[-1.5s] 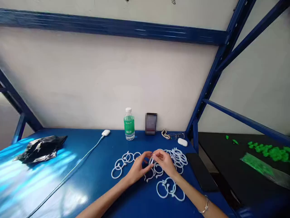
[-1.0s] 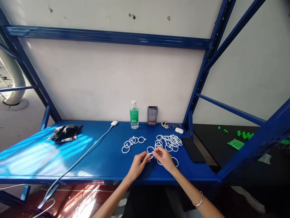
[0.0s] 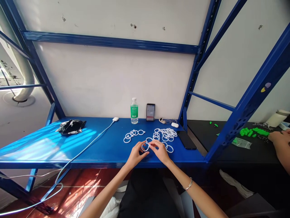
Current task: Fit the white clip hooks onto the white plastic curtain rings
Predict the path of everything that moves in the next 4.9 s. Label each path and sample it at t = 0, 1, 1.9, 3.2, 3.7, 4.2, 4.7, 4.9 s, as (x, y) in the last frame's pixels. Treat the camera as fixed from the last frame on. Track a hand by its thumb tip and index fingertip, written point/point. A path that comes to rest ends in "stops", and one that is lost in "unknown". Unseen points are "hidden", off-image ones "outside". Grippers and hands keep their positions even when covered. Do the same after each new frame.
white plastic curtain ring with clip hook: (145, 147) (146, 146) (147, 147) (148, 148) (148, 146) (149, 145) (149, 145) (149, 141)
left hand: (149, 151)/(148, 141) (148, 149)/(147, 141) (149, 150)/(147, 143) (149, 151)/(149, 144) (148, 149)/(149, 142) (148, 149)/(149, 149) (148, 149)/(149, 146) (150, 145)/(149, 137)
right hand: (150, 145)/(148, 145) (151, 145)/(149, 145) (150, 147)/(148, 145) (149, 148)/(147, 149) (151, 145)/(149, 144) (151, 144)/(151, 144) (152, 142)/(150, 141) (152, 139)/(151, 138)

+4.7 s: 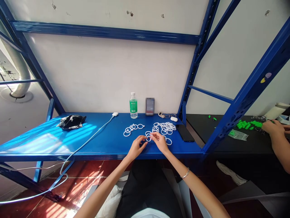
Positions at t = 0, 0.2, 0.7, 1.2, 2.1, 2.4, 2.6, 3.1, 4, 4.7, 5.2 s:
left hand: (147, 142)/(148, 140) (150, 138)/(148, 131) (150, 135)/(151, 130) (150, 137)/(150, 131) (150, 137)/(150, 132) (150, 137)/(149, 131) (150, 137)/(149, 131) (150, 137)/(150, 132) (148, 131)/(149, 136) (152, 135)/(151, 132) (152, 136)/(150, 131)

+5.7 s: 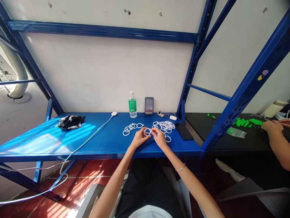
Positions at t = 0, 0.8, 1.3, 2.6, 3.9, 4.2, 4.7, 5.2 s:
left hand: (151, 135)/(149, 129) (152, 136)/(149, 130) (152, 136)/(149, 130) (152, 135)/(150, 132) (151, 133)/(149, 132) (149, 132)/(148, 133) (148, 130)/(147, 133) (152, 136)/(149, 128)

